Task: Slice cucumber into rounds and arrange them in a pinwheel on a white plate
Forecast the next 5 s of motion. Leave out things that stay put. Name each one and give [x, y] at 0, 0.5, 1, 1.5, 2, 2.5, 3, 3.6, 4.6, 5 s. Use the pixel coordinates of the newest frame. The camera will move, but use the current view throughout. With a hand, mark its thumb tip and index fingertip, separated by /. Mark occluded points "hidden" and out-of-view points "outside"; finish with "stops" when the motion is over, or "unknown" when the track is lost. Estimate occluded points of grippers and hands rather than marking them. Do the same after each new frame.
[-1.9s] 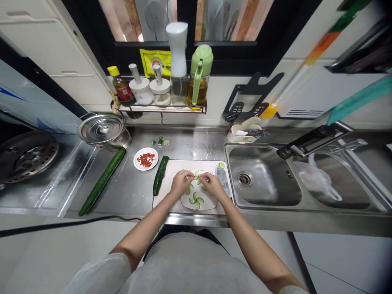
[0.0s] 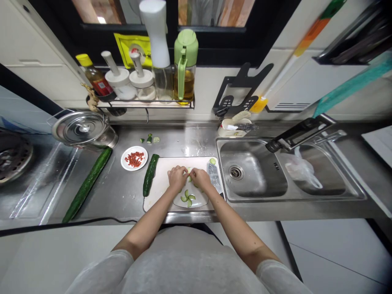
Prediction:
small red chili piece: hidden hidden hidden hidden hidden hidden hidden hidden [175, 168] [189, 177]
left hand: [188, 173]/[187, 173] [188, 173]/[187, 173] [187, 172]/[186, 172] [171, 172]/[171, 171] [148, 167]/[147, 166] [133, 154]/[134, 153] [135, 155]/[137, 155] [136, 151]/[136, 152] [176, 168]/[175, 169] [190, 178]/[188, 180]
right hand: [192, 174]/[192, 175] [193, 173]/[193, 173] [193, 172]/[194, 173] [208, 173]/[208, 175] [210, 178]/[210, 180] [210, 178]/[210, 180] [209, 178]/[209, 181] [207, 179]/[207, 181] [191, 172]/[190, 173] [192, 179]/[189, 179]

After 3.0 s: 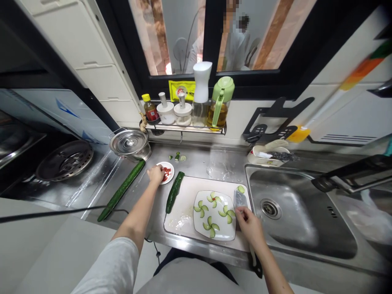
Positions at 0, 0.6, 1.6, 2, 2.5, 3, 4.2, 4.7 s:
small red chili piece: hidden hidden [201, 190] [215, 203] [230, 210] [226, 214] stops
left hand: [162, 171]/[163, 170] [164, 167]/[164, 168] [202, 190]/[200, 191] [216, 204]/[213, 206] [214, 205]/[214, 202] [222, 212]/[222, 212] [225, 213]/[222, 213] [216, 207]/[215, 208]
right hand: [236, 209]/[235, 212] [234, 210]/[233, 212] [218, 198]/[216, 198] [218, 206]/[214, 206] [232, 211]/[229, 212] [229, 215]/[227, 216] [228, 214]/[227, 215] [238, 213]/[236, 213]

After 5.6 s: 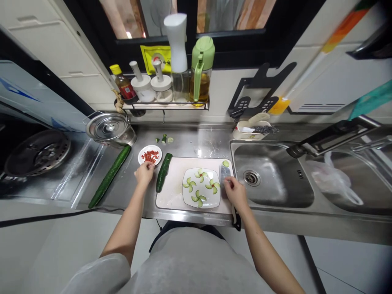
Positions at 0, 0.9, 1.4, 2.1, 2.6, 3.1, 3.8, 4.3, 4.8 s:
small red chili piece: hidden hidden hidden [184, 175] [196, 186] [201, 196] [198, 197] stops
left hand: [154, 165]/[153, 165] [147, 160]/[148, 159] [147, 158]/[146, 157] [184, 176]/[183, 174] [197, 187]/[196, 184] [192, 192]/[193, 189] [196, 197]/[196, 195] stops
right hand: [226, 181]/[224, 182] [225, 183]/[223, 183] [224, 184]/[222, 185] [205, 184]/[203, 184] [200, 187]/[198, 187] [202, 196]/[201, 198] stops

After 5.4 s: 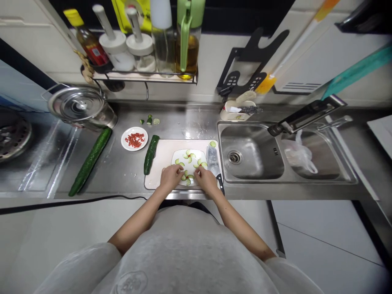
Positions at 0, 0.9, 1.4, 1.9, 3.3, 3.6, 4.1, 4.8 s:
small red chili piece: hidden hidden hidden hidden [185, 175] [184, 175] [181, 165] [178, 164]
left hand: [183, 172]/[183, 171] [144, 145]/[144, 145] [143, 139]/[145, 139] [139, 137]/[140, 137] [184, 177]/[187, 172] [182, 177]/[185, 171] [171, 164]/[171, 160] [175, 164]/[174, 161]
right hand: [196, 173]/[196, 173] [200, 165]/[200, 168] [201, 165]/[201, 168] [202, 166]/[203, 169] [188, 177]/[188, 179] [187, 177]/[187, 180] [184, 165]/[184, 168] [181, 164]/[181, 166]

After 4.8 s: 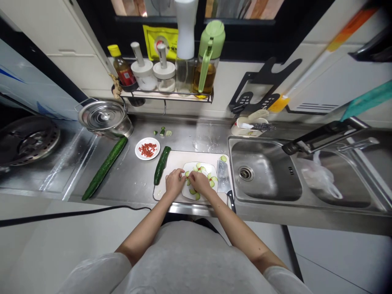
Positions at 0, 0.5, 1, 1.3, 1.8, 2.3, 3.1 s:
left hand: [185, 176]/[184, 173] [186, 176]/[185, 173] [184, 175]/[184, 172] [185, 176]/[185, 173] [177, 177]/[174, 174] [184, 189]/[181, 183] [180, 194]/[177, 185]
right hand: [191, 177]/[191, 180] [190, 176]/[190, 179] [192, 176]/[192, 177] [190, 177]/[191, 178] [224, 176]/[223, 176] [216, 195]/[216, 193] [220, 199]/[224, 197]

